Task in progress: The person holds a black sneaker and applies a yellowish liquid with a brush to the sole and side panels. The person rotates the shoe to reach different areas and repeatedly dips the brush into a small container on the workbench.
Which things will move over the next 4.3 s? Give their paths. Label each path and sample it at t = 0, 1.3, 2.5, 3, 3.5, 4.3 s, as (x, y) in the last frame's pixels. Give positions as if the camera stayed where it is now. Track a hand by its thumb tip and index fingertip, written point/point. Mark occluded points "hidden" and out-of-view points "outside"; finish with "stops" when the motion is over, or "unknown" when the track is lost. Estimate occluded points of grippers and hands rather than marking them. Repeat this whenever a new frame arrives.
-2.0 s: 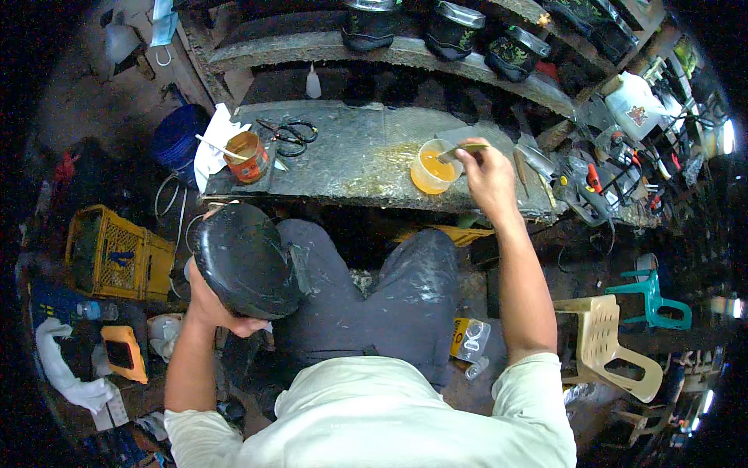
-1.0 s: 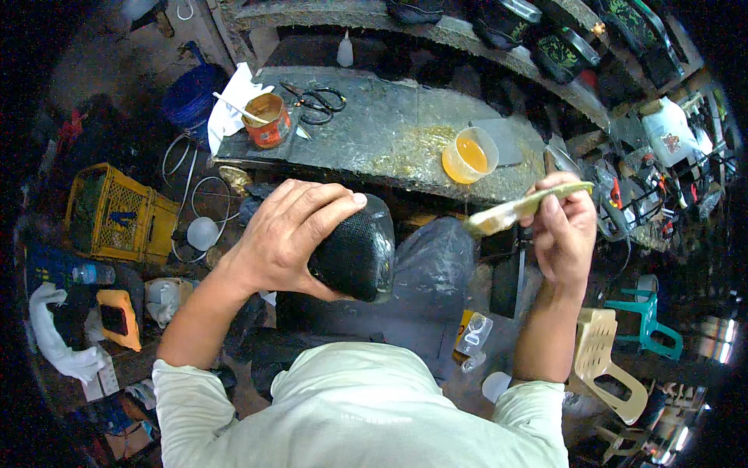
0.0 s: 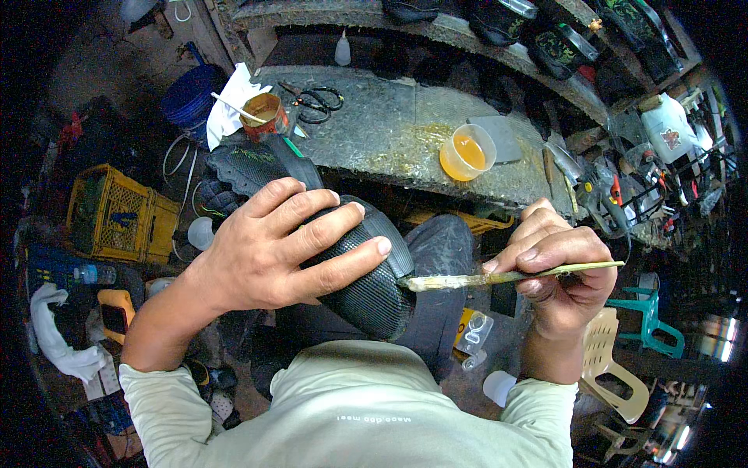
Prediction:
black sneaker with green markings: (318, 234) (336, 260) (346, 288) (344, 289) (342, 286) (339, 271)
glue brush with yellow-green handle: (508, 276) (519, 320) (523, 337) (522, 334) (524, 322) (523, 312)
left hand: (334, 264)/(379, 247) (334, 309)/(383, 221) (334, 343)/(382, 227) (329, 344)/(378, 231) (329, 339)/(378, 229) (323, 317)/(383, 230)
right hand: (497, 290)/(514, 264) (555, 336)/(536, 323) (531, 353)/(538, 342) (530, 352)/(533, 344) (539, 348)/(525, 328) (529, 336)/(516, 319)

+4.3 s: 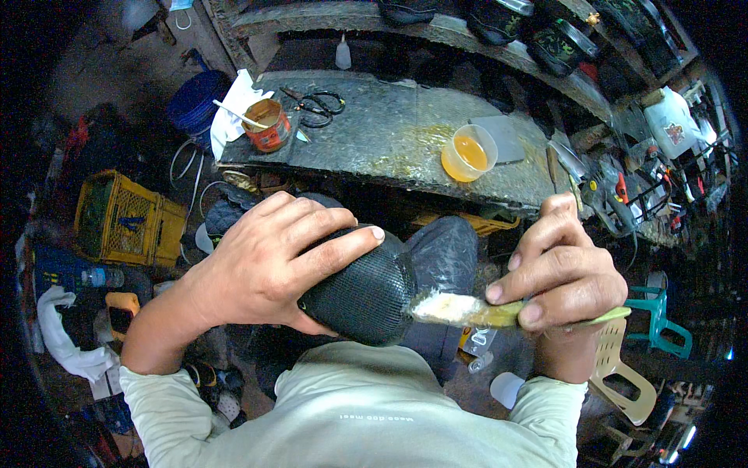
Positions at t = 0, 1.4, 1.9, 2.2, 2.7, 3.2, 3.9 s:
black sneaker with green markings: (337, 273) (303, 225) (308, 233) (345, 266) (340, 256) (337, 265) (342, 268)
glue brush with yellow-green handle: (518, 314) (522, 322) (526, 306) (485, 258) (445, 295) (442, 295) (430, 279)
left hand: (323, 318)/(378, 233) (342, 273)/(383, 266) (337, 276)/(377, 269) (357, 295)/(346, 221) (360, 278)/(322, 208) (357, 297)/(323, 214) (361, 330)/(332, 214)
right hand: (523, 339)/(511, 321) (515, 340)/(512, 318) (529, 319)/(528, 300) (496, 269)/(504, 240) (440, 314)/(467, 289) (437, 295)/(457, 273) (438, 309)/(449, 271)

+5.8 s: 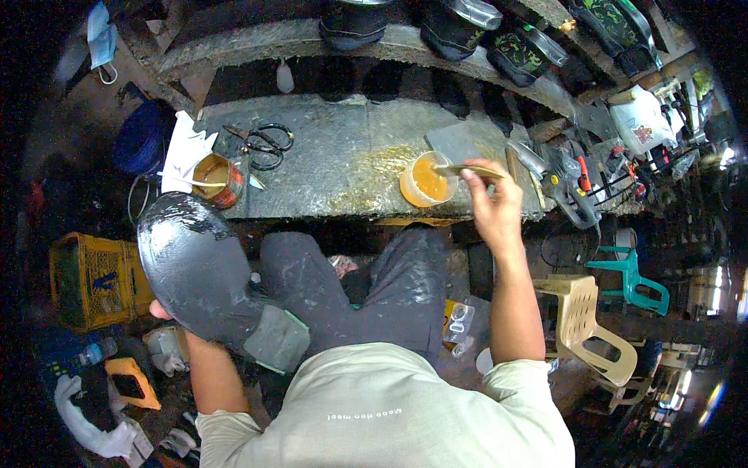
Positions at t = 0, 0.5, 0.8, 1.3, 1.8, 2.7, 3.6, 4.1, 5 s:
black sneaker with green markings: (216, 283) (243, 293) (274, 281) (308, 265) (315, 277) hidden (323, 270) (320, 265) (317, 256)
glue brush with yellow-green handle: (465, 170) (480, 178) (464, 187) (462, 225) (430, 243) (444, 245) (422, 256) (411, 270) (413, 275)
left hand: (159, 330)/(176, 236) (169, 281)/(220, 229) (215, 263)/(259, 207) (251, 269)/(309, 177) (270, 305)/(320, 180) unknown
right hand: (466, 171)/(468, 161) (482, 181)/(481, 171) (470, 186)/(469, 176) (480, 243)/(489, 215) (416, 254)/(440, 238) (432, 255)/(461, 240) (408, 266)/(436, 254) (401, 285)/(422, 271) (414, 288)/(420, 275)

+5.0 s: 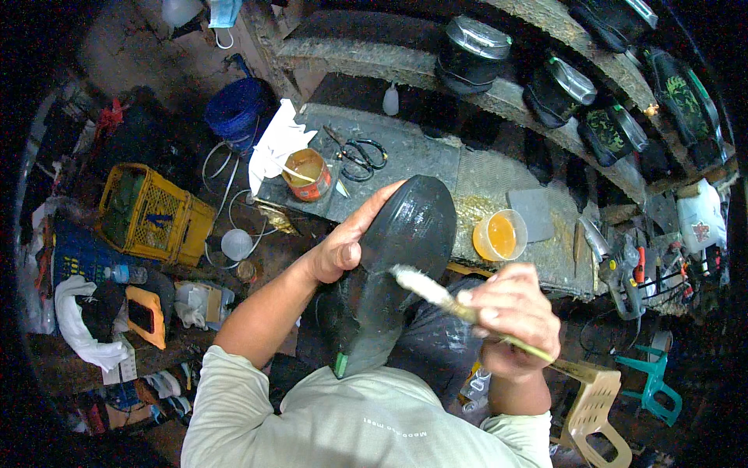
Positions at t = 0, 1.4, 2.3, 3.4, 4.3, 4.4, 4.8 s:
black sneaker with green markings: (386, 271) (381, 296) (385, 302) (391, 310) (345, 236) (352, 242) (371, 270)
glue brush with yellow-green handle: (470, 312) (516, 294) (531, 324) (535, 322) (524, 234) (539, 236) (531, 252)
left hand: (355, 256)/(407, 188) (364, 351)/(408, 247) (375, 352)/(413, 261) (378, 356)/(423, 276) (287, 182)/(381, 189) (305, 177)/(379, 193) (361, 197)/(384, 207)
right hand: (465, 325)/(476, 314) (532, 297)/(536, 272) (539, 331)/(547, 301) (531, 333)/(534, 302) (527, 236)/(531, 228) (534, 238)/(537, 230) (542, 248)/(542, 239)

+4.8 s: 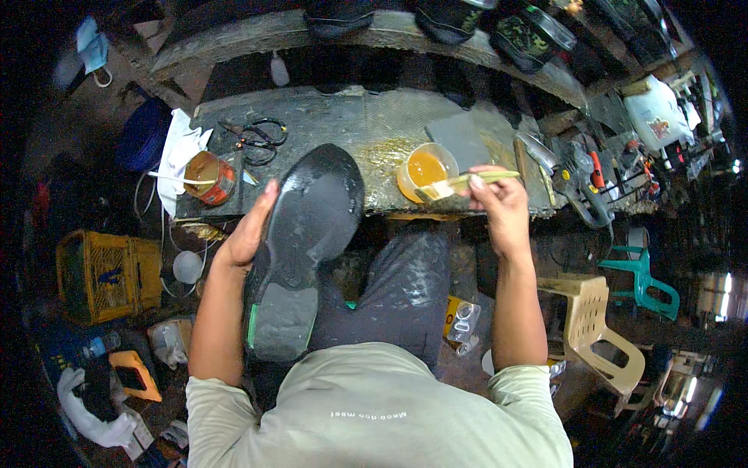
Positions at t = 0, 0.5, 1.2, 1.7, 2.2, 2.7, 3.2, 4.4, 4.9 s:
black sneaker with green markings: (302, 252) (312, 263) (315, 269) (316, 270) (317, 271) (319, 273) (322, 269) (303, 249) (298, 235)
glue brush with yellow-green handle: (467, 183) (439, 213) (420, 234) (413, 246) (398, 274) (390, 297) (397, 267) (429, 185) (447, 171)
left hand: (265, 182)/(296, 183) (292, 195)/(328, 191) (306, 199)/(342, 193) (308, 198)/(343, 192) (310, 195)/(346, 191) (308, 195)/(337, 185) (305, 193)/(341, 201) (263, 176)/(315, 180) (230, 269)/(251, 206)
right hand: (478, 175)/(477, 166) (450, 217)/(453, 194) (418, 243)/(432, 224) (410, 255)/(420, 238) (391, 283)/(399, 272) (395, 300)/(380, 299) (401, 259)/(397, 259) (432, 187)/(434, 171) (453, 174)/(454, 164)

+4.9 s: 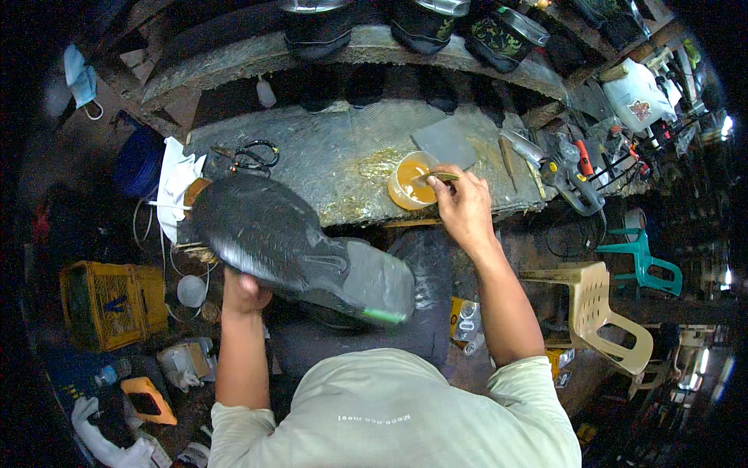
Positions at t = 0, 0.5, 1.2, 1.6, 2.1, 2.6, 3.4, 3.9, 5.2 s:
black sneaker with green markings: (298, 252) (270, 249) (293, 230) (293, 224) (288, 228) (294, 232) (270, 212) (296, 245) (306, 248)
glue brush with yellow-green handle: (435, 177) (461, 176) (381, 236) (391, 243) (374, 292) (365, 327) (539, 185) (436, 178) (451, 220)
left hand: (237, 289)/(250, 228) (227, 268)/(243, 234) (275, 272)/(237, 255) (261, 300)/(256, 272) (276, 289)/(256, 281) (249, 256)/(233, 233) (222, 280)/(253, 190) (229, 265)/(275, 210) (263, 279)/(285, 226)
right hand: (441, 179)/(442, 170) (467, 174)/(465, 166) (398, 244)/(408, 211) (397, 265)/(413, 229) (377, 311)/(388, 288) (373, 320)/(376, 305) (559, 202)/(556, 180) (441, 180)/(441, 170) (461, 220)/(459, 201)

